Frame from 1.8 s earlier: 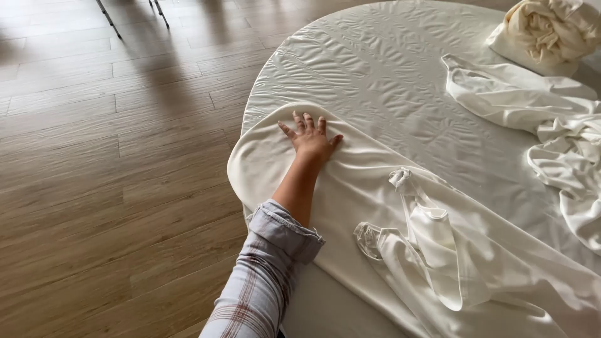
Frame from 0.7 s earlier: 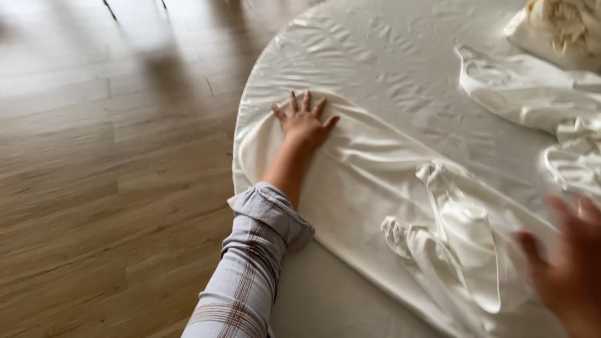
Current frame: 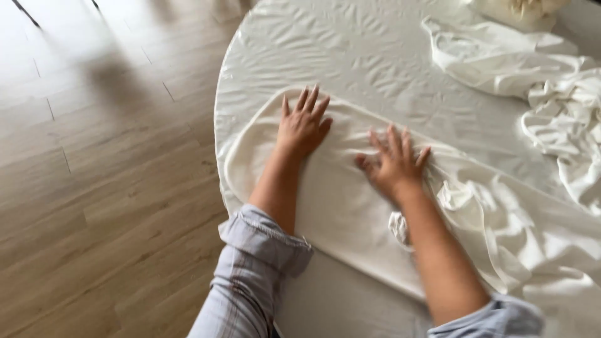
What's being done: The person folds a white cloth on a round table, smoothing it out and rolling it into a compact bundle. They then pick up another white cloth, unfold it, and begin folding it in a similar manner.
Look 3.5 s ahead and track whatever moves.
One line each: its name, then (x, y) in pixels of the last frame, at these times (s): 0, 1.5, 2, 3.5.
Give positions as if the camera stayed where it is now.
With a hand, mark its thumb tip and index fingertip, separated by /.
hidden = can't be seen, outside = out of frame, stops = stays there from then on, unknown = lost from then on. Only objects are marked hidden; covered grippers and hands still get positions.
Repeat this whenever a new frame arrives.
white cloth (chair cover): (451, 221) (415, 214) (415, 216) (436, 232)
left hand: (330, 120)/(328, 98) (330, 110)/(314, 91) (327, 103)/(312, 80) (422, 300)/(431, 304)
right hand: (356, 157)/(369, 133) (345, 152)/(370, 140) (331, 145)/(351, 123) outside

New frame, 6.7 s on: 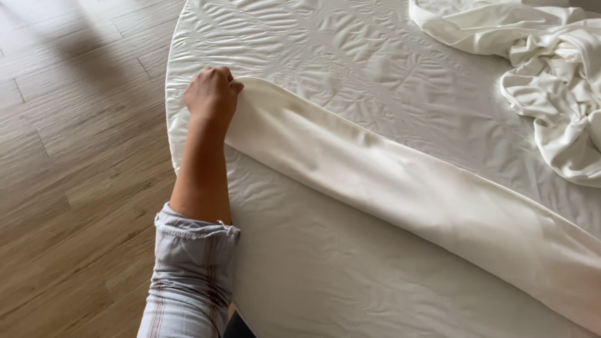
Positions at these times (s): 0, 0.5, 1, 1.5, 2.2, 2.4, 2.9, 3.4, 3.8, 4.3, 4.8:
white cloth (chair cover): (460, 207) (444, 203) (432, 199) (420, 191) (419, 196) (420, 200) (422, 196) (384, 173) (375, 171) (368, 180) (372, 182)
left hand: (239, 85)/(230, 87) (242, 83)/(227, 88) (397, 169)/(399, 137) (389, 211)/(405, 155) (514, 290)/(561, 236) (555, 321)/(575, 273) (573, 326)/(588, 268) (524, 205)/(520, 177) (514, 196)/(542, 158) (529, 278)/(517, 230) (512, 273)/(511, 225)

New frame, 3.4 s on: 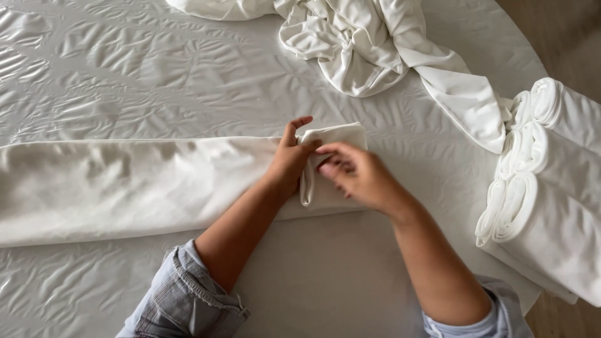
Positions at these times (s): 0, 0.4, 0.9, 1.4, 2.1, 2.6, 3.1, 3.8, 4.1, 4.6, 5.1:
white cloth (chair cover): (178, 185) (171, 187) (173, 197) (188, 194) (184, 191) (176, 192) (160, 195) (175, 195) (177, 195) (181, 189) (143, 190)
left hand: (316, 143)/(307, 120) (303, 141)/(301, 100) (338, 201)/(322, 165) (331, 203)/(317, 163) (332, 201)/(319, 160) (337, 203)/(321, 163) (318, 196)/(311, 175) (302, 202)/(300, 164) (304, 201)/(300, 162) (302, 190)/(298, 151) (182, 98)/(226, 106)
right hand: (324, 169)/(321, 151) (316, 177)/(331, 133) (351, 164)/(355, 131) (349, 133)/(354, 137) (348, 127)/(359, 135) (317, 160)/(324, 133) (326, 170)/(335, 141) (377, 178)/(376, 172) (341, 178)/(361, 170) (300, 186)/(343, 157) (270, 192)/(238, 171)

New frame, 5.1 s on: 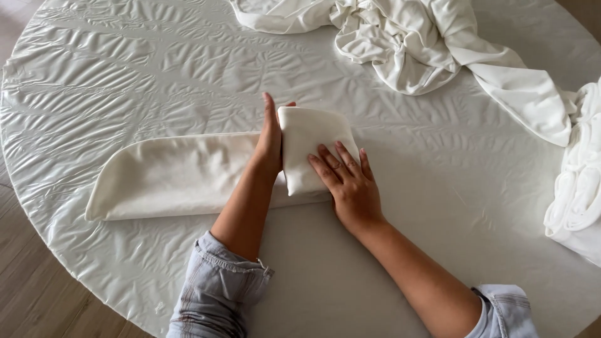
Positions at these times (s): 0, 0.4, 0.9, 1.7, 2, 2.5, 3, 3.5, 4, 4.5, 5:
white cloth (chair cover): (235, 172) (235, 173) (240, 178) (241, 174) (242, 174) (296, 173) (309, 176) (294, 167) (286, 154) (288, 160) (298, 159)
left hand: (267, 96)/(293, 105) (287, 126)/(276, 101) (333, 156)/(325, 134) (331, 157)/(319, 131) (328, 155)/(317, 129) (317, 164)/(311, 146) (325, 164)/(317, 145) (348, 183)/(340, 153) (315, 166)/(312, 153) (221, 168)/(190, 163) (236, 142)/(219, 125)
right hand: (336, 176)/(311, 156) (334, 187)/(310, 166) (348, 192)/(331, 174) (341, 147)/(368, 126) (332, 160)/(364, 128) (386, 160)/(404, 124) (390, 161)/(411, 117) (345, 161)/(378, 97) (298, 186)/(297, 152) (283, 195)/(284, 160) (276, 202)/(280, 167)

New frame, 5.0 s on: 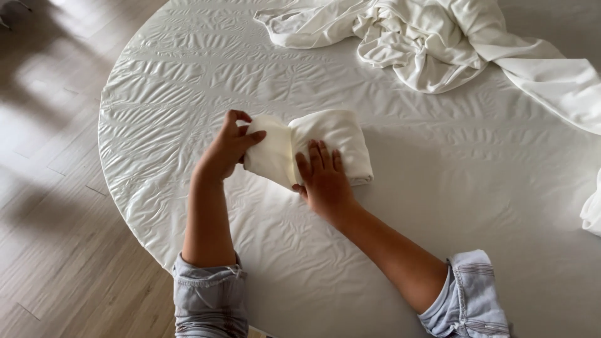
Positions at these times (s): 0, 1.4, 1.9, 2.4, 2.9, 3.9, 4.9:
white cloth (chair cover): (315, 148) (332, 148) (329, 151) (331, 151) (383, 116) (366, 175) (374, 174)
left hand: (261, 132)/(248, 120) (348, 131)/(346, 113) (337, 143)/(332, 126) (342, 144)/(333, 126) (314, 89)/(315, 83) (357, 161)/(364, 136) (364, 161)/(352, 128)
right hand: (296, 187)/(299, 155) (344, 104)/(347, 112) (339, 117)/(350, 112) (342, 124)/(361, 134) (373, 104)/(392, 82) (339, 201)/(363, 152) (380, 171)/(424, 145)

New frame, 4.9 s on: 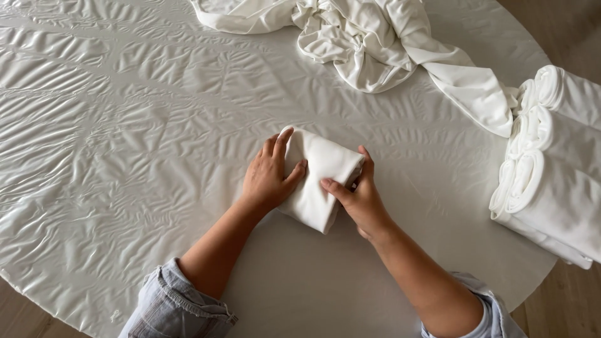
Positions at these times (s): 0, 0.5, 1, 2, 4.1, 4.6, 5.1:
white cloth (chair cover): (315, 178) (318, 171) (341, 177) (511, 269) hidden hidden hidden
left hand: (304, 165)/(290, 129) (313, 180)/(296, 142) (329, 194)/(314, 154) (497, 262)/(469, 211) (293, 284)/(294, 277) (277, 179)/(271, 171) (285, 184)/(276, 166)
right hand: (321, 177)/(361, 147) (345, 179)/(379, 124) (369, 176)/(398, 141) (558, 279)/(593, 270) unknown

